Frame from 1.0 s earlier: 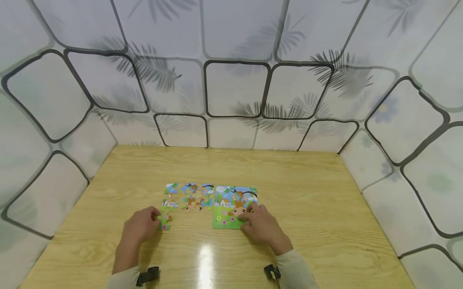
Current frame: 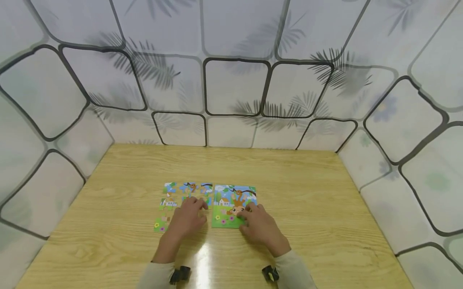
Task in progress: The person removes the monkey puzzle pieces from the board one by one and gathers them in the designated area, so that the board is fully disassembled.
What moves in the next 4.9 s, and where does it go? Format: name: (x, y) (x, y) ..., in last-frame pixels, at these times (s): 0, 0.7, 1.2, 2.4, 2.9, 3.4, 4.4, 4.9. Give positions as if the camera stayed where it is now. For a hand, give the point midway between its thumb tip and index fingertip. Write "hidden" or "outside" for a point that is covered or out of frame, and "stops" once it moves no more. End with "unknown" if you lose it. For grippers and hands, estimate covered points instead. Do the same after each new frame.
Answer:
green puzzle piece with one pink flower: (234, 222) (234, 222) (236, 221) (228, 219) (206, 222) (193, 222) (186, 222) (183, 222)
left hand: (205, 213) (227, 217) (230, 218) (222, 213) (201, 214) (190, 216) (192, 211) (223, 213)
right hand: (240, 220) (249, 216) stops

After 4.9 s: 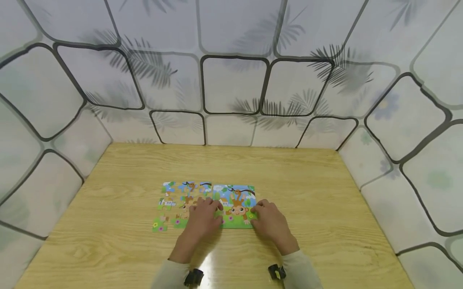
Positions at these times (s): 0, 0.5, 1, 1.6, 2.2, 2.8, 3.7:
green corner puzzle piece with monkey ear: (248, 220) (248, 220) (248, 220) (250, 218) (233, 216) (206, 219) (203, 221)
left hand: (222, 213) (242, 215) (242, 217) (246, 213) (231, 207) (207, 209) (202, 211)

